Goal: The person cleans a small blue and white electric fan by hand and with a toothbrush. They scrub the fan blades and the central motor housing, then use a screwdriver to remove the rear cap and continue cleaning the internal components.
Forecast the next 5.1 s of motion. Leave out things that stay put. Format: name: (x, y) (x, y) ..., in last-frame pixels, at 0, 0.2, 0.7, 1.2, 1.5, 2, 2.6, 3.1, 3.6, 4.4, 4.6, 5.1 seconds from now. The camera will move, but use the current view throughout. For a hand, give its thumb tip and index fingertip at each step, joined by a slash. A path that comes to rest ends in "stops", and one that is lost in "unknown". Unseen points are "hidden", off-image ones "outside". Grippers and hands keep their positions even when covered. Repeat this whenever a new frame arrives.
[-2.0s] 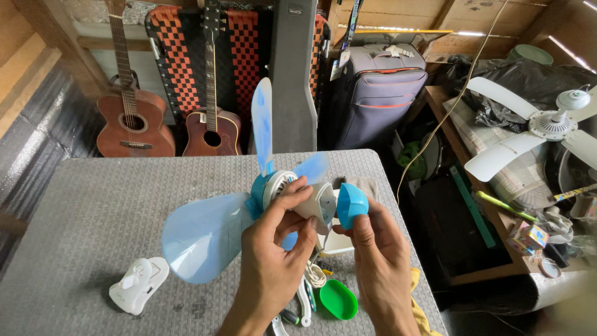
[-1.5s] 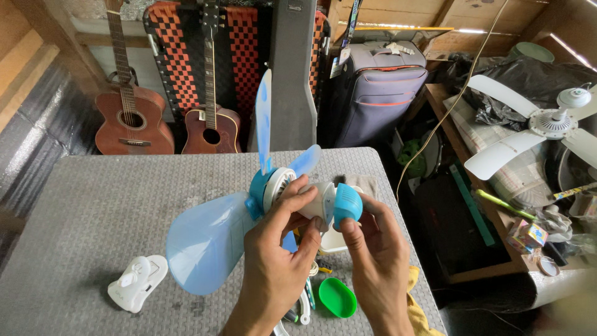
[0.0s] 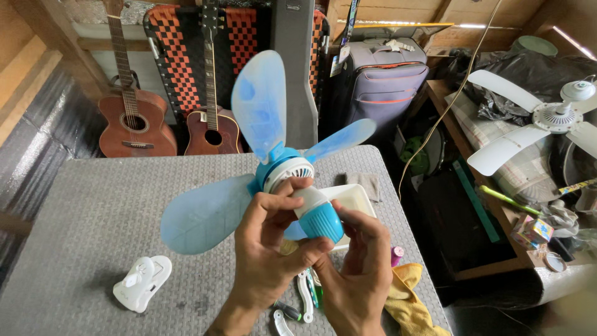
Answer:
small blue and white electric fan: (285, 174) (291, 174) (305, 181) (302, 173) (292, 169) (280, 169) (293, 167) (294, 171) (289, 184) (289, 192) stops
blue ribbed rear cap: (322, 224) (313, 231) (298, 246) (306, 248) (309, 241) (319, 240) (314, 250) (305, 252) (340, 216) (340, 209) (344, 208) (347, 212)
left hand: (326, 244)/(300, 205) (311, 248)/(293, 202) (284, 265)/(296, 201) (295, 276)/(298, 207) (306, 271)/(299, 209) (324, 266)/(316, 212) (313, 276)/(307, 216) (303, 276)/(299, 221) (331, 252)/(329, 185) (327, 233)/(331, 181) (332, 233)/(331, 179) (342, 239)/(331, 180)
right hand: (307, 246)/(344, 213) (297, 256)/(330, 211) (298, 283)/(325, 217) (309, 272)/(327, 217) (320, 258)/(327, 211) (331, 248)/(325, 209) (323, 278)/(330, 213) (310, 277)/(326, 222) (370, 219)/(351, 191) (361, 215)/(327, 188) (359, 215)/(333, 189) (361, 224)/(344, 184)

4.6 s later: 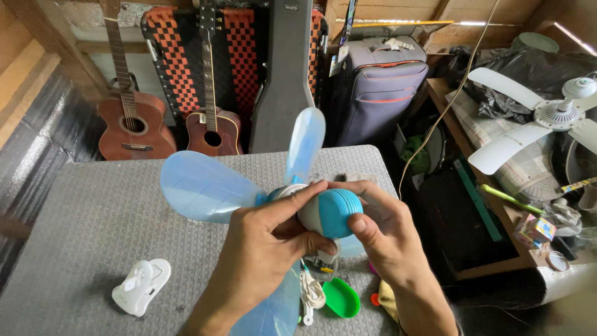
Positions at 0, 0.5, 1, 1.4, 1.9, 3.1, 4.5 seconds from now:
small blue and white electric fan: (285, 195) (286, 197) (303, 177) (326, 173) (338, 178) (336, 175) (292, 213)
blue ribbed rear cap: (340, 213) (343, 217) (336, 237) (330, 256) (325, 253) (313, 259) (360, 215)
left hand: (328, 238)/(327, 183) (337, 245)/(325, 184) (338, 284)/(332, 211) (323, 286)/(336, 219) (308, 275)/(333, 212) (318, 310)/(303, 190) (332, 248)/(323, 199)
right hand: (354, 220)/(329, 192) (356, 230)/(340, 187) (342, 272)/(330, 181) (326, 293)/(334, 187) (319, 298)/(345, 190) (329, 294)/(340, 193) (390, 203)/(326, 208)

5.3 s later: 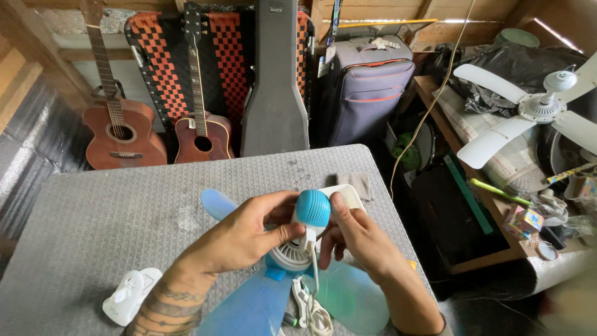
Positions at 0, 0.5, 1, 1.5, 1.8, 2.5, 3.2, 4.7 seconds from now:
small blue and white electric fan: (292, 254) (298, 267) (302, 277) (302, 281) (299, 287) (257, 217) (267, 212) (218, 174)
blue ribbed rear cap: (312, 207) (306, 201) (314, 202) (313, 204) (313, 213) (310, 210) (309, 210) (268, 204)
left hand: (308, 229)/(319, 206) (292, 220)/(314, 201) (296, 215)/(321, 210) (294, 221)/(319, 210) (300, 232)/(317, 213) (298, 246)/(293, 188) (299, 241)/(296, 184) (224, 172)/(254, 175)
right hand: (339, 196)/(318, 232) (306, 253)/(308, 171) (314, 235)/(311, 181) (320, 243)/(314, 178) (315, 253)/(313, 183) (302, 235)/(311, 189) (292, 228)/(310, 188) (259, 222)/(271, 178)

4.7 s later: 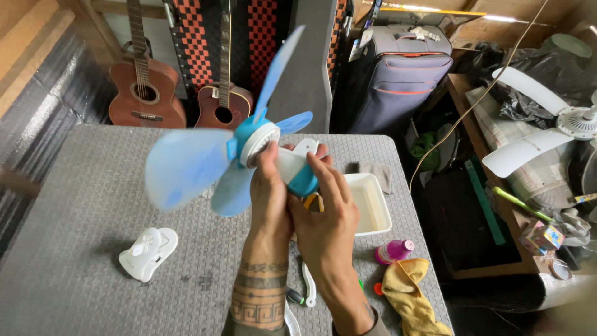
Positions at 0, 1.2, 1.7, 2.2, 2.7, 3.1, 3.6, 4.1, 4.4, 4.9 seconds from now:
small blue and white electric fan: (257, 144) (264, 152) (254, 152) (250, 149) (249, 148) (241, 153) (231, 157) (232, 156) (240, 153) (271, 152)
blue ribbed rear cap: (304, 181) (313, 194) (314, 193) (311, 196) (300, 199) (294, 200) (298, 220) (310, 219) (333, 209) (353, 211)
left hand: (264, 143)/(291, 151) (275, 152)/(303, 156) (270, 151)/(298, 156) (275, 153)/(296, 159) (270, 157)/(285, 164) (261, 156)/(281, 164) (239, 160)/(260, 158) (233, 154)/(270, 143) (246, 154)/(292, 138) (278, 156)/(326, 147)
right hand: (292, 198)/(312, 155) (300, 211)/(322, 172) (301, 210)/(320, 174) (292, 207)/(307, 190) (284, 211)/(297, 197) (281, 214)/(294, 198) (293, 239)/(299, 206) (326, 225)/(309, 195) (350, 220)/(339, 182) (375, 210)/(357, 186)

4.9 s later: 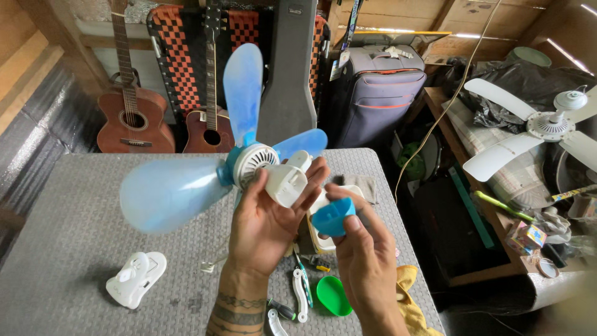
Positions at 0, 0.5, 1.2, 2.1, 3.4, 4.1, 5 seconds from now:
small blue and white electric fan: (251, 165) (249, 168) (247, 169) (239, 167) (233, 171) (239, 166) (253, 161)
blue ribbed rear cap: (333, 217) (314, 209) (313, 202) (313, 201) (310, 199) (314, 203) (325, 215)
left hand: (257, 169)/(304, 158) (265, 170)/(295, 168) (267, 169)/(294, 163) (256, 165)/(288, 156) (265, 171)/(291, 163) (270, 175)/(301, 159) (294, 183)/(306, 167)
right hand: (352, 214)/(336, 193) (311, 219)/(321, 190) (305, 213)/(319, 186) (316, 207)/(314, 182) (306, 212)/(318, 181) (306, 218)/(323, 180) (312, 232)/(343, 195)

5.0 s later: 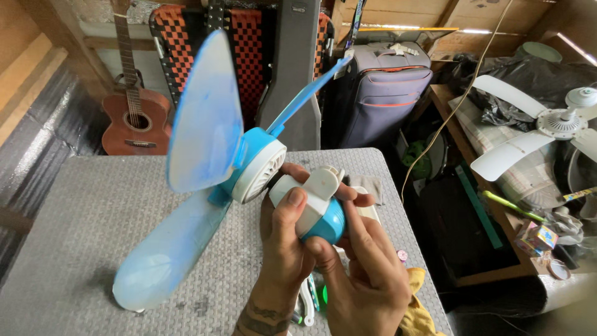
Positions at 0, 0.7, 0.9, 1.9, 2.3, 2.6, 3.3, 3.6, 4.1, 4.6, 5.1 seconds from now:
small blue and white electric fan: (253, 167) (254, 171) (255, 171) (288, 170) (311, 162) (325, 166) (297, 161) (285, 160) (273, 164) (269, 171) (274, 164)
blue ribbed rear cap: (326, 222) (320, 226) (323, 225) (350, 217) (366, 213) (365, 208) (338, 205) (327, 210) (323, 212) (326, 208) (333, 197)
left hand: (295, 190)/(308, 173) (294, 199)/(304, 180) (300, 201)/(307, 180) (342, 201)/(342, 186) (337, 180)/(346, 177) (319, 171)/(359, 177) (306, 172)/(321, 175) (306, 182)/(319, 172) (300, 185)/(308, 180) (308, 186)/(311, 183) (305, 168)/(318, 170)
right hand: (313, 241)/(345, 202) (306, 242)/(338, 202) (307, 242)/(340, 202) (342, 222)/(349, 199) (339, 226)/(372, 189) (347, 220)/(379, 186) (327, 226)/(348, 190) (323, 233)/(332, 191) (318, 231)/(325, 192) (324, 223)/(329, 190) (332, 211)/(337, 180)

